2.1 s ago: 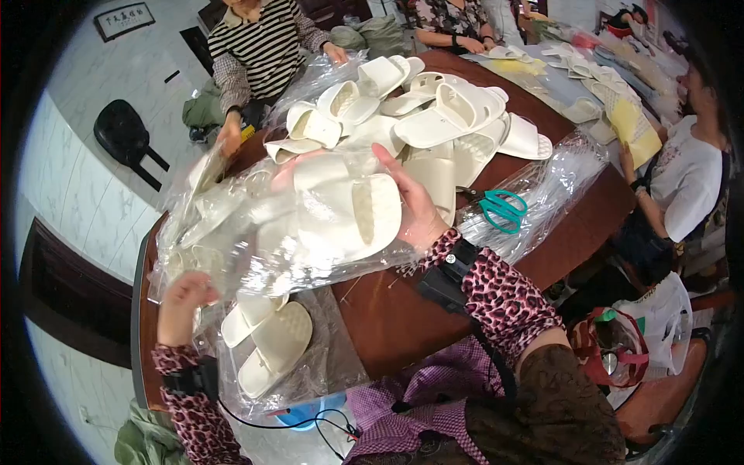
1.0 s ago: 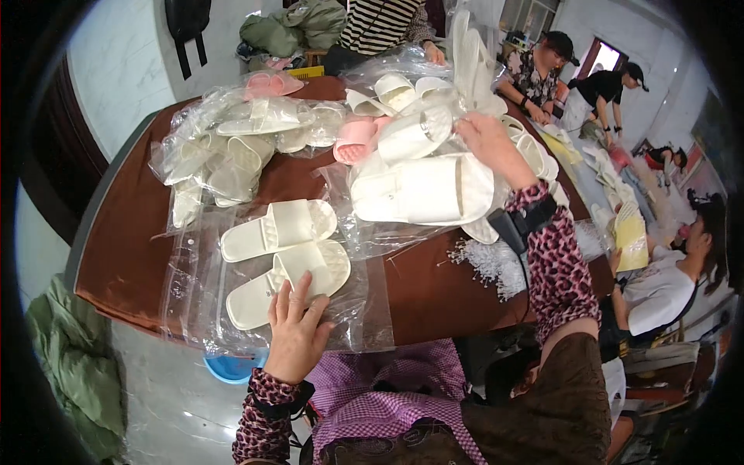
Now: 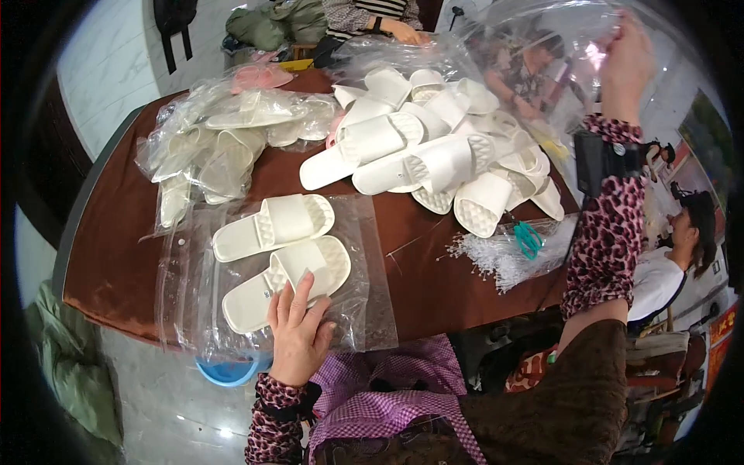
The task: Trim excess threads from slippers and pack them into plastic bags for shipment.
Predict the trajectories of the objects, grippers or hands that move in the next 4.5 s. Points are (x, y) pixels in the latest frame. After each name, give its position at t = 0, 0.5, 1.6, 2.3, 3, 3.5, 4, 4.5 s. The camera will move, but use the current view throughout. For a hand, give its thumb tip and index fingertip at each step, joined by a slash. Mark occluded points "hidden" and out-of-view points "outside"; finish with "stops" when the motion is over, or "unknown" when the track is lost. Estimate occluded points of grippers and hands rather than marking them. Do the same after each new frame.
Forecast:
pair of white slippers: (281, 256) (281, 256) (276, 241) (245, 241) (242, 230) (104, 243) (82, 240) (255, 281)
clear plastic bag: (535, 81) (532, 67) (336, 195) (233, 335) (231, 340) (276, 265) (261, 268) (313, 274)
left hand: (325, 326)/(325, 301) (312, 303)/(299, 272) (269, 236)/(276, 231) (230, 240)/(234, 229) (227, 241)/(228, 226) (81, 254)/(90, 235) (42, 262)/(49, 234) (250, 279)/(252, 272)
right hand: (627, 21)/(615, 15) (628, 51)/(618, 41) (450, 167)/(434, 160) (346, 298)/(342, 298) (316, 290)/(318, 290) (359, 231)/(356, 226) (339, 233)/(330, 218) (363, 254)/(358, 225)

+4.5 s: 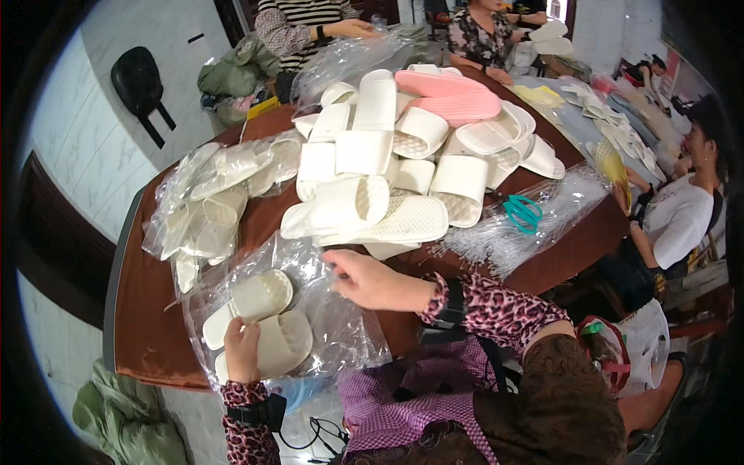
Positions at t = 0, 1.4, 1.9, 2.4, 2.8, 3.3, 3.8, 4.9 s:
pair of white slippers: (258, 325) (249, 329) (211, 328) (196, 323) (192, 324) (181, 334) stops
clear plastic bag: (296, 312) (277, 323) (229, 319) (217, 321) (217, 319) (223, 322) stops
stack of clear plastic bags: (296, 325) (296, 325) (236, 318) (221, 321) (226, 319) (232, 321) stops
left hand: (254, 324)/(256, 317) (260, 332)/(261, 322) (213, 330)/(213, 322) (183, 334)/(179, 321) (175, 344)/(161, 325) (303, 334)/(299, 319) (301, 337)/(298, 326) (320, 340)/(316, 327)
right hand: (337, 284)/(327, 257) (320, 303)/(315, 309) (253, 317)/(242, 316) (243, 319)/(253, 328) (360, 318)/(349, 319) (445, 278)/(439, 273) (448, 281)/(439, 276) (464, 275)/(456, 270)

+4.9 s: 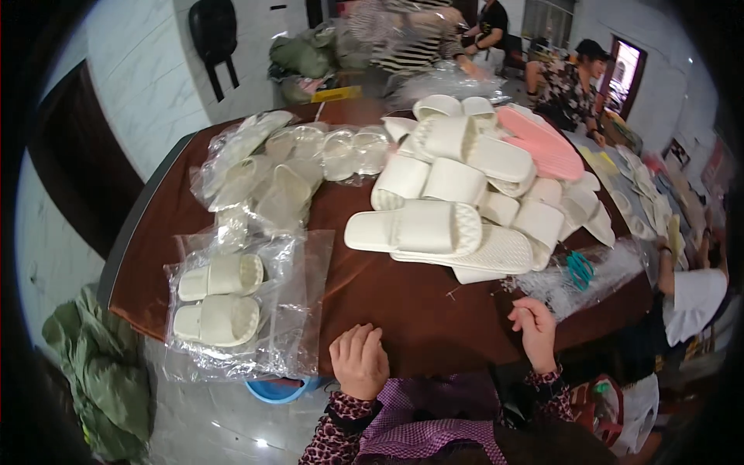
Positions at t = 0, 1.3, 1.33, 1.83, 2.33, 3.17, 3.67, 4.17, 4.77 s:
pair of white slippers: (238, 180) (238, 180) (238, 180) (240, 184) (247, 179) (248, 153) (365, 136) (469, 269) (465, 273)
clear plastic bag: (235, 184) (235, 184) (235, 184) (235, 189) (240, 184) (234, 154) (330, 125) (436, 271) (444, 264)
left hand: (375, 344)/(377, 330) (275, 224)/(257, 214) (275, 222)/(257, 214) (249, 198)/(236, 187) (274, 196)/(257, 192) (225, 155)/(228, 149) (289, 62)/(296, 62) (411, 306)/(403, 300) (374, 315)/(371, 299)
right hand: (522, 310)/(516, 304) (518, 317)/(513, 311) (519, 317)/(513, 311) (517, 317)/(511, 312) (507, 322)/(504, 314) (509, 321)/(506, 313) (530, 311)/(521, 304) (504, 248)/(488, 262) (509, 219)/(503, 223)

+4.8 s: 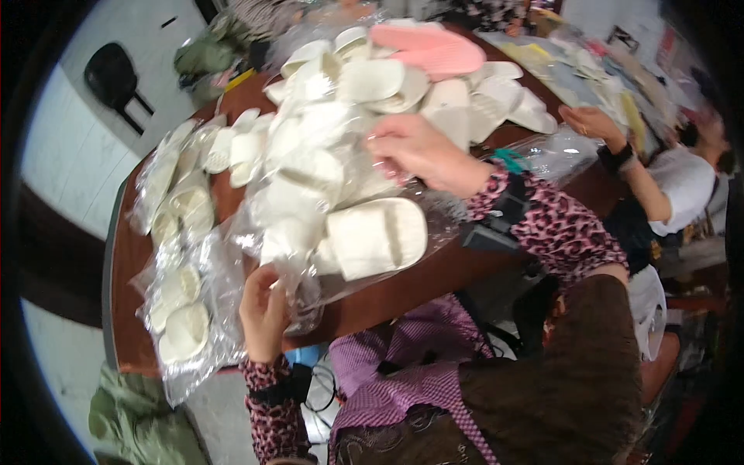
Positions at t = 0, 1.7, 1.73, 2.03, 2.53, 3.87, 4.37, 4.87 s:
pair of white slippers: (178, 314) (178, 314) (178, 314) (178, 314) (178, 314) (180, 324) (160, 337) (93, 404)
pair of white slippers: (337, 221) (293, 229) (294, 228) (296, 227) (306, 224) stops
clear plastic bag: (331, 215) (475, 74) (486, 64) (506, 65) (490, 35) (105, 296) (177, 336) (180, 321)
left hand: (276, 290)/(271, 276) (265, 297)/(218, 275) (265, 296)/(219, 275) (271, 285)/(225, 268) (283, 278)/(238, 262) (176, 311)/(182, 313) (164, 348)/(153, 335) (89, 407)/(88, 402)
right hand: (365, 147)/(364, 153) (550, 19)/(546, 18) (556, 21)/(552, 20) (586, 42)/(583, 43) (581, 57)/(581, 63) (136, 229)/(137, 229) (212, 286)/(206, 284) (222, 269)/(217, 270)

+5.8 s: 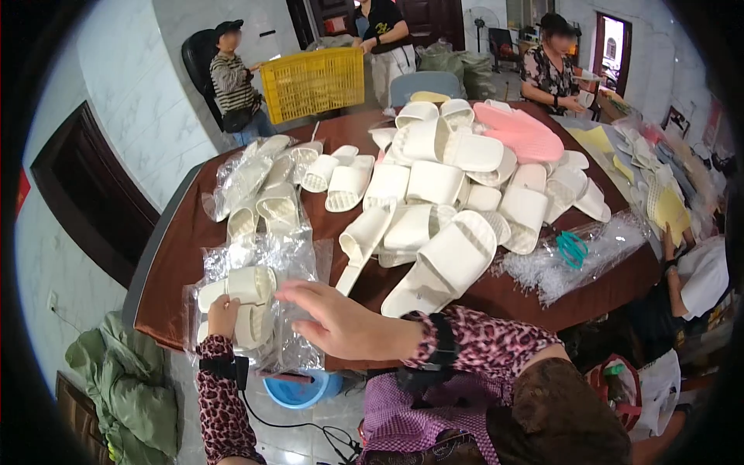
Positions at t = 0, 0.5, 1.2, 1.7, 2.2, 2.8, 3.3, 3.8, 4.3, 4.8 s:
left hand: (236, 299)/(232, 300) (236, 303)/(232, 306) (158, 389)/(167, 369) unknown
right hand: (298, 323)/(283, 292) (354, 333)/(338, 313) (518, 223)/(511, 215) (546, 254)/(543, 247) (555, 257)/(551, 252) (565, 255)/(559, 251) (547, 259)/(546, 254) stops

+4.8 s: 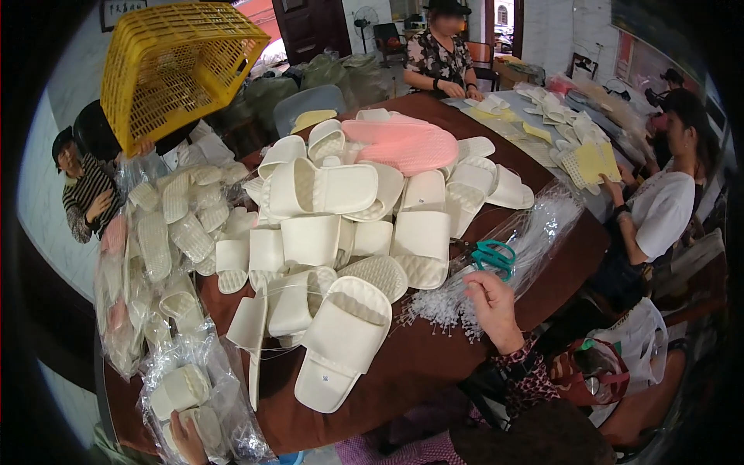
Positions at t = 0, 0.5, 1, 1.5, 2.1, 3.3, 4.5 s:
pair of white slippers: (312, 339) (312, 339) (312, 339) (312, 339) (312, 339) (312, 339) (317, 355)
teal-handled scissors: (487, 255) (487, 255) (487, 255) (487, 255) (485, 258) (472, 316) (431, 353)
left hand: (186, 420)/(174, 411) (187, 416)/(172, 410) (214, 431)/(192, 422) (335, 386)/(309, 357) (296, 361)/(293, 349) (291, 379)/(278, 358) (284, 239)/(278, 244)
right hand: (472, 286)/(469, 280) (472, 287)/(469, 280) (511, 276)/(526, 243) (493, 249)/(492, 224) (489, 263)/(491, 240) (499, 321)/(452, 305) (452, 362)/(398, 341)

